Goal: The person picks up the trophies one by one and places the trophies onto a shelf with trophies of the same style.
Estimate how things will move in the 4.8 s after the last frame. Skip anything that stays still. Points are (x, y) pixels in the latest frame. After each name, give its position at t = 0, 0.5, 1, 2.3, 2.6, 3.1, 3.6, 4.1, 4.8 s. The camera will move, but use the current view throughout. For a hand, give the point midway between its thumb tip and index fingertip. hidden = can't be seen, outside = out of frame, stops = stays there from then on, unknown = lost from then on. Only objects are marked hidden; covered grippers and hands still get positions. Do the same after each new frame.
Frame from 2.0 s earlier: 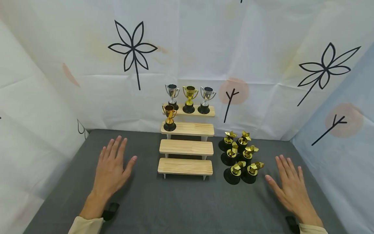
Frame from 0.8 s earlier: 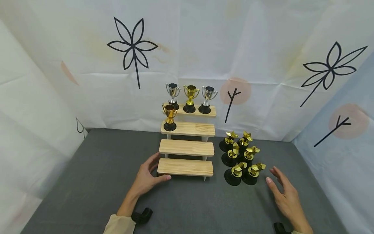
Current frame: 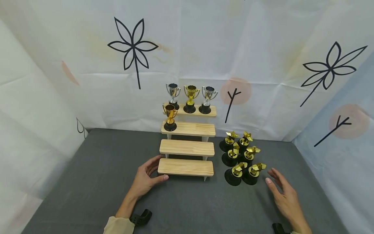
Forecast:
gold star trophy with black base: (254, 172) (254, 172) (254, 172) (254, 172) (253, 172) (254, 172) (272, 164) (270, 149) (223, 133)
right hand: (270, 174) (269, 174) (268, 174) (259, 173) (256, 174) (256, 173) (273, 165) (271, 151) (225, 134)

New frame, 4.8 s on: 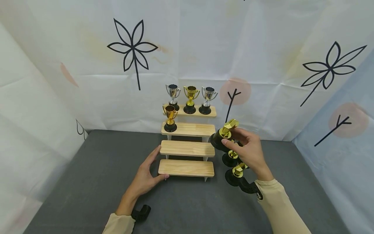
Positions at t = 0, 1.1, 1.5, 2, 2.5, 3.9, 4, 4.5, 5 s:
gold star trophy with black base: (224, 134) (191, 121) (188, 121) stops
right hand: (225, 135) (192, 122) (188, 120) (200, 128) (235, 149) (239, 174) (238, 174) (239, 173) (241, 170)

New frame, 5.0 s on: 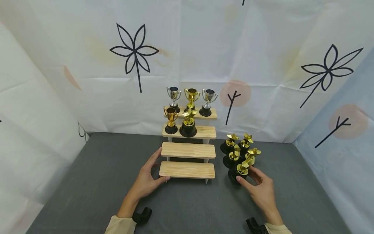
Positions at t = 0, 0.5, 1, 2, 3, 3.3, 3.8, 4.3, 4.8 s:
gold star trophy with black base: (241, 170) (241, 162) (231, 143) (211, 124) stops
right hand: (242, 171) (240, 165) (230, 144) (211, 125) (212, 127) (221, 131) (234, 146) (248, 158) (260, 160)

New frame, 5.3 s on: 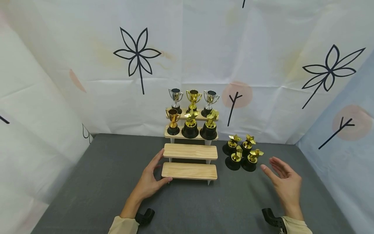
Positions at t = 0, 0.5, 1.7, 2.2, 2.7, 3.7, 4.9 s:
gold star trophy with black base: (252, 159) (252, 159) (256, 158) (257, 155) (226, 155) (184, 147) (173, 145)
right hand: (267, 162) (260, 164) (257, 158) (256, 155) (226, 157) (182, 148) (171, 144)

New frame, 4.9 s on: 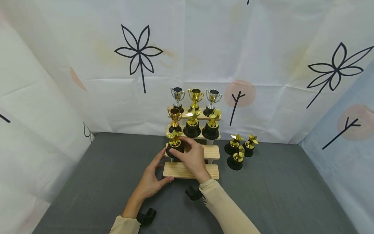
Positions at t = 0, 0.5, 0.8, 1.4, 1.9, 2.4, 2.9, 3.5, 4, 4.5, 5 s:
gold star trophy with black base: (237, 158) (237, 158) (237, 158) (237, 158) (237, 158) (237, 158) (238, 158) (237, 158) (240, 156) (240, 153) (224, 155)
right hand: (172, 144) (183, 149) (193, 153) (214, 161) (238, 154) (250, 153) (240, 157) (238, 159) (242, 157) (240, 153) (224, 155)

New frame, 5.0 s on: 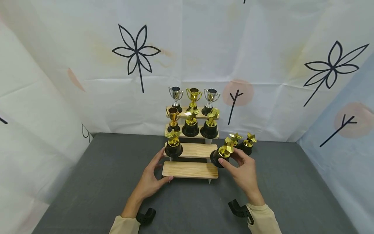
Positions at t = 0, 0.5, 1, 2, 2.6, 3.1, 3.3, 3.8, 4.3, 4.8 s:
gold star trophy with black base: (223, 153) (206, 147) (195, 145) stops
right hand: (223, 153) (204, 148) (194, 145) (192, 144) (199, 148) (226, 149) (237, 148) (251, 151) (250, 146) (250, 146)

